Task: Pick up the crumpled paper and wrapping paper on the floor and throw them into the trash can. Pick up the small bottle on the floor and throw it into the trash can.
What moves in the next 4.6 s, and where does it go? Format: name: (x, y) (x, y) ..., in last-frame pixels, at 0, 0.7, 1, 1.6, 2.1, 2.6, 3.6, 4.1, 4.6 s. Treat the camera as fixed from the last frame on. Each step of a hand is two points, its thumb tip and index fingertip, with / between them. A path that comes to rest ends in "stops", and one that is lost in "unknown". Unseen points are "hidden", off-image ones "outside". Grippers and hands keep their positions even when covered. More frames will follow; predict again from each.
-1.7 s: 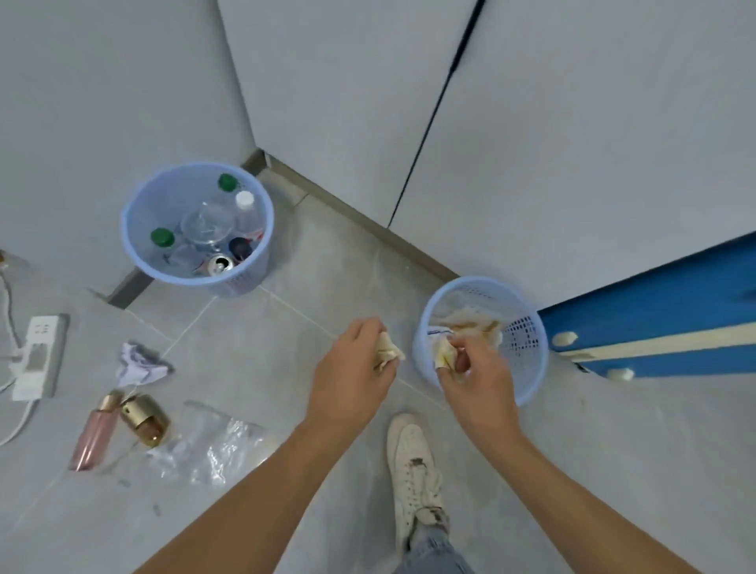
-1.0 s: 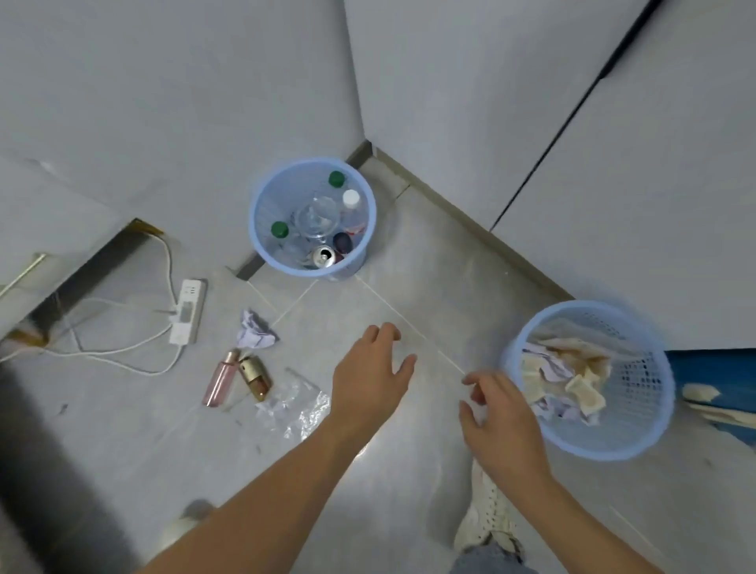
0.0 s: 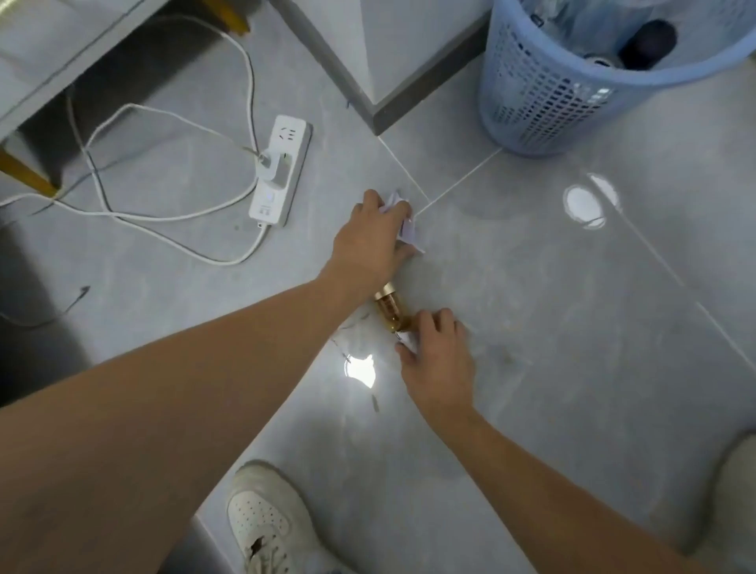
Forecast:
crumpled white paper: (403, 225) outside outside outside hidden hidden hidden hidden hidden
clear plastic wrapper: (409, 340) (649, 333) outside outside hidden hidden hidden hidden hidden
small pink bottle: (327, 289) (327, 289) (327, 289) (327, 289) (327, 289) (331, 281) outside (585, 39) hidden
small gold bottle: (389, 305) (389, 305) (389, 305) (389, 305) (389, 305) (378, 282) outside outside outside
left hand: (416, 247)/(404, 218) outside unknown
right hand: (401, 346)/(416, 330) outside outside outside (628, 304)/(624, 255) (362, 298)/(377, 263) outside (709, 25)/outside (675, 12)/outside

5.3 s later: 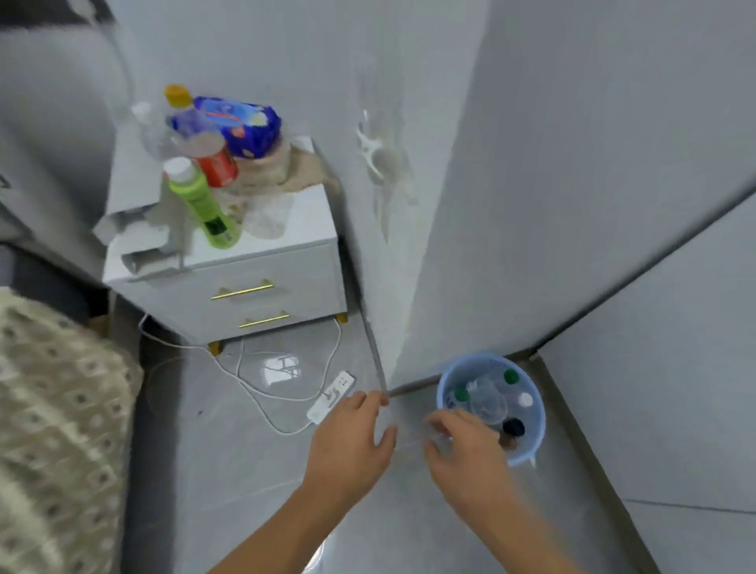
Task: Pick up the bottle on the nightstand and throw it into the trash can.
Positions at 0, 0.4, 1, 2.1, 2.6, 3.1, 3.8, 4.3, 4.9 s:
green bottle with white cap: (204, 206) (204, 206) (195, 196) (148, 191) (192, 305) (466, 363) (482, 368) (477, 383) (458, 373)
red-labeled bottle with yellow cap: (203, 142) (203, 142) (203, 142) (180, 111) (259, 330) (563, 435) (516, 359) (497, 367) (494, 356)
left hand: (397, 421)/(391, 397) (135, 320)/(138, 306) (154, 157)/(138, 136) (106, 143)/(83, 125) (100, 274)/(100, 223) (480, 370)/(481, 342) (487, 371)/(492, 357) (484, 380)/(485, 363) (490, 366)/(482, 346)
right hand: (425, 444)/(426, 428) (227, 322)/(222, 315) (163, 100)/(179, 73) (136, 51)/(153, 40) (179, 252)/(242, 273) (603, 435)/(621, 434) (538, 353)/(545, 351) (506, 368)/(514, 362) (504, 372)/(514, 367)

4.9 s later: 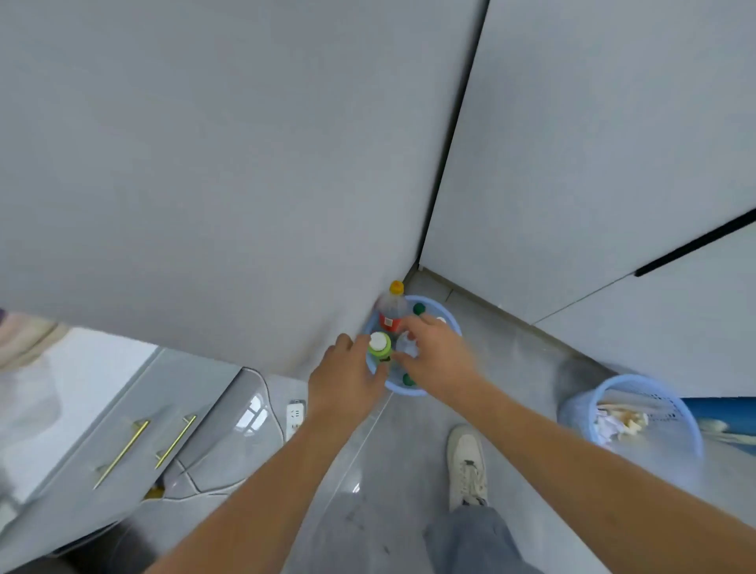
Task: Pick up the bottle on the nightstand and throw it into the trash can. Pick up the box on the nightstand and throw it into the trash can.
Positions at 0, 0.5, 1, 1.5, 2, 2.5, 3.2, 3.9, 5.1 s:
clear bottle with white cap: outside outside outside outside outside (339, 439) (412, 324) (418, 319) (413, 329)
clear plastic cup: (26, 400) (26, 400) (26, 400) outside (83, 461) (420, 411) (432, 338) (438, 339) hidden
left hand: (384, 359)/(368, 342) outside outside outside outside (362, 462)/(327, 438) (425, 330)/(400, 321) (431, 336)/(399, 319) outside
right hand: (398, 352)/(402, 339) outside/(91, 527) outside outside (57, 521)/(90, 443) (405, 448)/(430, 397) (423, 355)/(433, 332) (432, 351)/(439, 328) outside

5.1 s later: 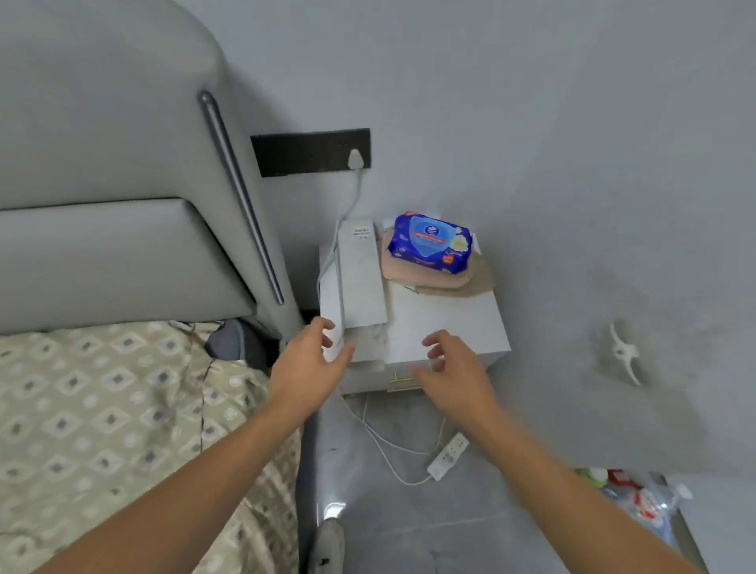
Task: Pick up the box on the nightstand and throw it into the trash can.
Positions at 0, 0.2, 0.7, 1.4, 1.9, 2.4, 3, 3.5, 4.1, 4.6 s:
long white cardboard box: (361, 276) (361, 276) (357, 275) (362, 288) (402, 328) (455, 374) outside outside outside outside
long white cardboard box: (352, 305) (352, 305) (352, 305) (352, 305) (356, 289) (354, 327) outside outside outside outside
left hand: (353, 341)/(337, 329) (326, 327)/(314, 314) (326, 333)/(325, 317) (338, 345)/(341, 326) (384, 328)/(346, 298) (387, 375)/(345, 349) outside outside outside outside
right hand: (410, 366)/(422, 347) (352, 315)/(373, 289) (344, 313)/(364, 273) (348, 337)/(377, 287) (398, 389)/(423, 329) (444, 442)/(481, 376) outside outside outside outside

